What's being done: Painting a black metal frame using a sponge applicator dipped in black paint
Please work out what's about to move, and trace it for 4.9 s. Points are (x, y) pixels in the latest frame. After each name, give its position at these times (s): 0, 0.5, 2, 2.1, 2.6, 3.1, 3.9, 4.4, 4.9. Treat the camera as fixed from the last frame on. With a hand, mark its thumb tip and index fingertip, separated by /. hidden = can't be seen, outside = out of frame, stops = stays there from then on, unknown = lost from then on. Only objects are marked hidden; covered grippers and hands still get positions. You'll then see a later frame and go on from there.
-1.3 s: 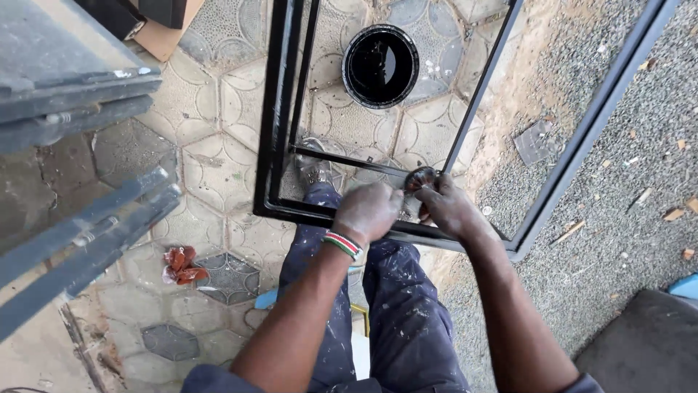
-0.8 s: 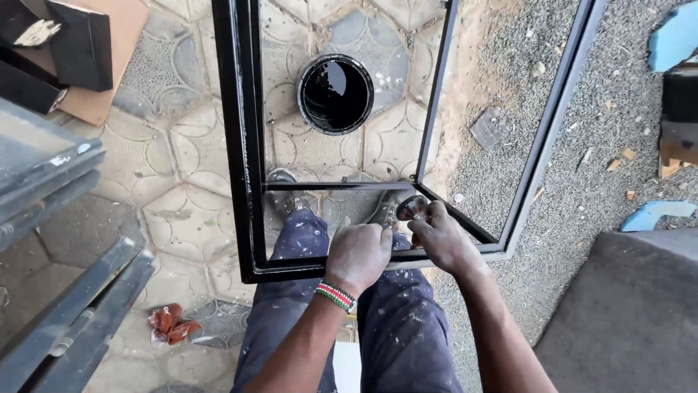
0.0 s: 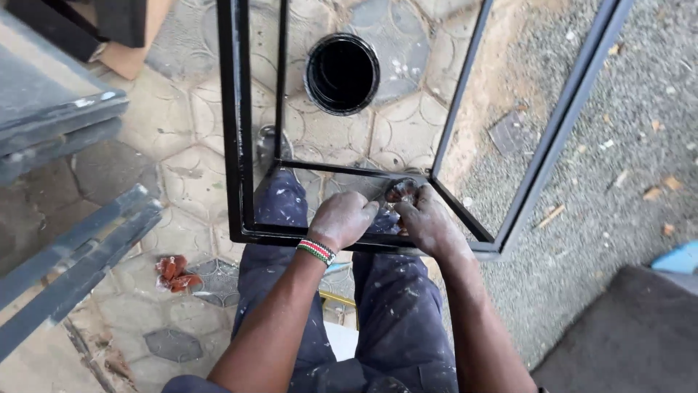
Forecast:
paint-soaked sponge: (400, 192) (384, 193) (282, 144) (278, 142) (278, 144) hidden hidden hidden hidden
left hand: (376, 205)/(367, 220) (358, 206)/(345, 224) (300, 167)/(291, 164) (295, 163)/(286, 163) (301, 158)/(289, 161) (321, 161)/(319, 163) (338, 143)/(329, 149) (335, 139)/(326, 146) (343, 131)/(335, 141)
right hand: (385, 204)/(397, 199) (381, 209)/(393, 209) (293, 149)/(278, 145) (290, 150)/(275, 147) (283, 149)/(283, 148) (320, 159)/(320, 162) (370, 165)/(369, 173) (405, 172)/(403, 176) (404, 178)/(406, 180)

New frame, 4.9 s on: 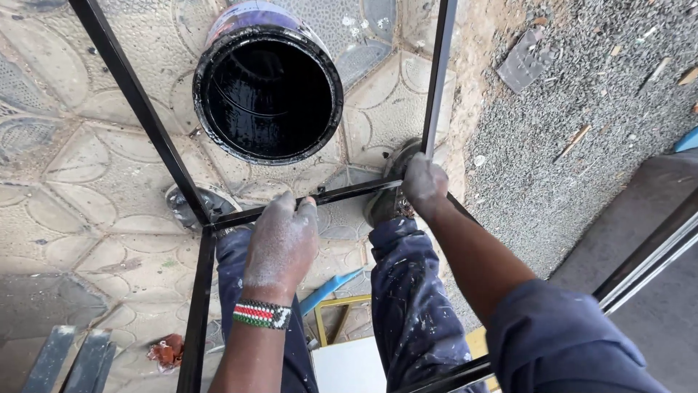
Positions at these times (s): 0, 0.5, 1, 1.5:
left hand: (310, 200)/(300, 203) (268, 196)/(268, 192) (269, 190)/(270, 183) (319, 176)/(319, 177)
right hand: (404, 177)/(405, 177) (307, 208)/(309, 204) (360, 186)/(362, 191) (410, 169)/(412, 172)

